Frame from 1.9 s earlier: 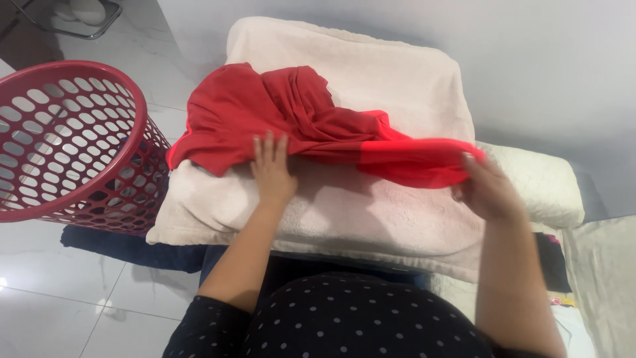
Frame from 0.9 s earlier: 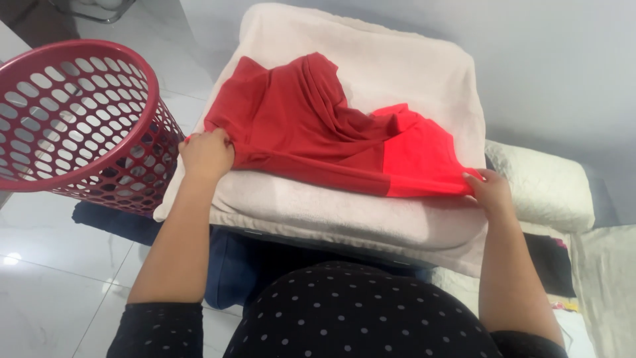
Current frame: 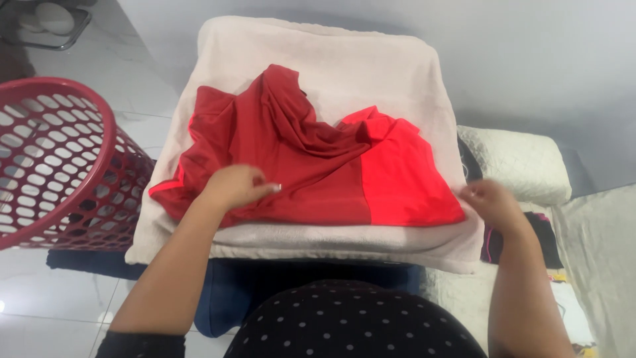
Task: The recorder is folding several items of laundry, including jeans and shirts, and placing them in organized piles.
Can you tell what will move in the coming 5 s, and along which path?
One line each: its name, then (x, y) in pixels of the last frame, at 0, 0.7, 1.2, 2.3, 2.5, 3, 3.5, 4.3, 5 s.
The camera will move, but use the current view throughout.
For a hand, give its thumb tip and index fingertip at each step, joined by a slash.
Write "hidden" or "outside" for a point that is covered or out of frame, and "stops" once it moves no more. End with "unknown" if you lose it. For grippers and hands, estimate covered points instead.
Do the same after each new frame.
red polo shirt: (313, 164) (312, 182) (329, 108) (317, 133) (319, 140) (329, 128) (329, 128) (326, 147) (327, 147)
left hand: (277, 190)/(259, 186) (294, 94)/(277, 83) (269, 29)/(241, 11) (208, 200)/(212, 194) (205, 225)/(205, 217) (207, 75)/(206, 76) (210, 145)/(208, 142) (185, 158)/(174, 162) (346, 172)/(335, 148)
right hand: (458, 199)/(463, 196) (391, 130)/(391, 124) (423, 88)/(457, 73) (466, 194)/(459, 189) (474, 208)/(466, 202) (489, 123)/(478, 118) (454, 158)/(465, 142) (461, 186)/(480, 158) (451, 134)/(463, 131)

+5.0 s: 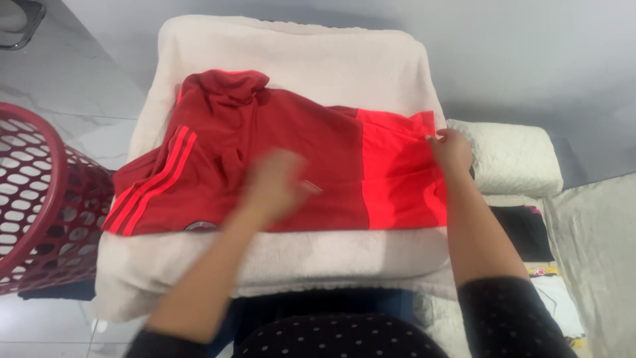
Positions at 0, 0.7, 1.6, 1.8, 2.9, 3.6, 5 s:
left hand: (314, 189)/(300, 163) (407, 231)/(410, 202) (206, 57)/(199, 56) (174, 52)/(178, 58) (175, 185)/(135, 177) (151, 191)/(139, 196) (172, 172)/(160, 159)
right hand: (427, 138)/(440, 133) (430, 84)/(429, 83) (411, 90)/(416, 94) (411, 90)/(416, 94) (425, 182)/(447, 158) (438, 189)/(460, 171) (249, 155)/(250, 152)

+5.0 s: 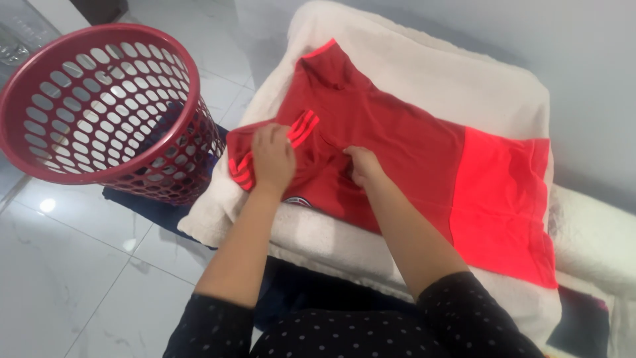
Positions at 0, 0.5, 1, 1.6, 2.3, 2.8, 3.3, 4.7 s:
red polo shirt: (397, 164) (391, 172) (390, 170) (387, 165) (401, 171) (386, 176) (389, 173) (395, 185)
left hand: (289, 141)/(285, 127) (273, 139)/(282, 137) (286, 147)/(290, 133) (300, 144)/(301, 140) (335, 169)/(321, 142) (340, 71)/(325, 41) (322, 69)/(326, 52) (290, 139)/(285, 135)
right hand: (345, 148)/(345, 145) (337, 201)/(320, 197) (443, 203)/(443, 192) (477, 207)/(489, 200) (498, 219)/(538, 209) (516, 155)/(522, 147) (522, 148)/(520, 155) (342, 160)/(347, 159)

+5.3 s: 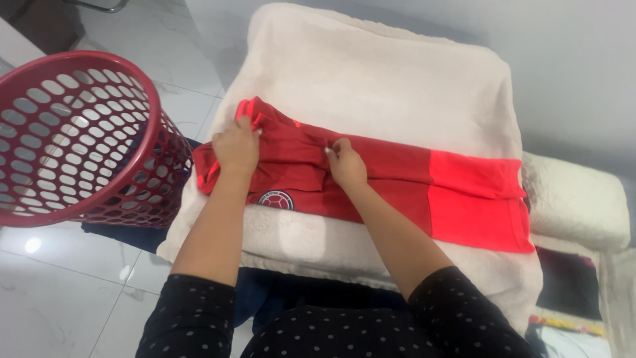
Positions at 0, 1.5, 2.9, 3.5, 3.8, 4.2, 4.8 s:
red polo shirt: (376, 184) (364, 188) (366, 189) (356, 172) (324, 170) (300, 168) (305, 179)
left hand: (260, 133)/(247, 130) (300, 154)/(274, 121) (540, 215)/(534, 203) (483, 148)/(491, 145) (348, 141)/(384, 142) (341, 164)/(344, 154) (366, 194)/(355, 164)
right hand: (328, 151)/(337, 152) (459, 185)/(486, 172) (523, 225)/(507, 211) (492, 161)/(476, 145) (373, 166)/(383, 143) (347, 179)/(359, 158) (350, 189)/(358, 166)

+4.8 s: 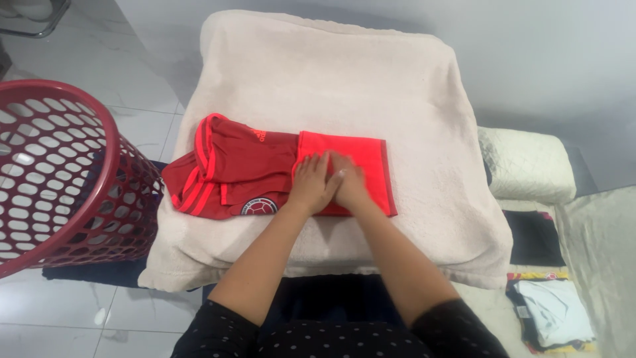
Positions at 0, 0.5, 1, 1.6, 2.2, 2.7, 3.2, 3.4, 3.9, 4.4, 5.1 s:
red polo shirt: (281, 171) (277, 165) (287, 164) (321, 166) (296, 170) (306, 174) (356, 124) (350, 90) (362, 156) stops
left hand: (343, 175)/(328, 149) (381, 221)/(378, 177) (391, 201)/(389, 175) (345, 148)/(372, 139) (260, 205)/(252, 193) (304, 164)/(279, 143) (316, 112)/(324, 116) (303, 89)/(351, 90) (321, 142)/(315, 132) (313, 123)/(321, 119) (320, 127)/(315, 124)
right hand: (327, 174)/(331, 151) (381, 183)/(378, 191) (383, 146)/(379, 148) (395, 143)/(387, 130) (323, 178)/(329, 155) (342, 163)/(329, 168) (357, 99)/(348, 81) (377, 113)/(354, 97) (365, 209)/(351, 197) (343, 209)/(336, 188) (376, 157)/(376, 144)

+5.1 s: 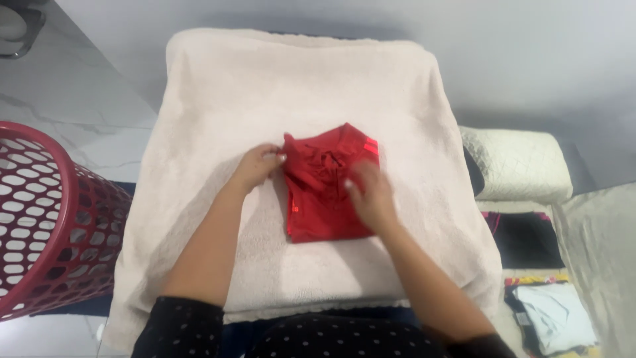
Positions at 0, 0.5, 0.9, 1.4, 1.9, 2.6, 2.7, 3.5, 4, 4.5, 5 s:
red polo shirt: (331, 186) (333, 184) (335, 190) (332, 185) (329, 181) (338, 186) (330, 184) (335, 189) (467, 268) outside outside
left hand: (284, 158)/(281, 153) (300, 142)/(290, 126) (332, 152)/(326, 150) (327, 177)/(324, 151) (289, 140)/(284, 141) (291, 143)/(281, 144) (285, 150)/(268, 151) (296, 173)/(299, 155) (435, 216)/(458, 203) outside outside
right hand: (344, 189)/(344, 175) (344, 186)/(354, 165) (354, 154)/(359, 148) (341, 168)/(346, 146) (307, 202)/(310, 173) (297, 232)/(296, 201) (332, 203)/(344, 177) (377, 185)/(373, 166) (524, 300)/(531, 267) outside outside

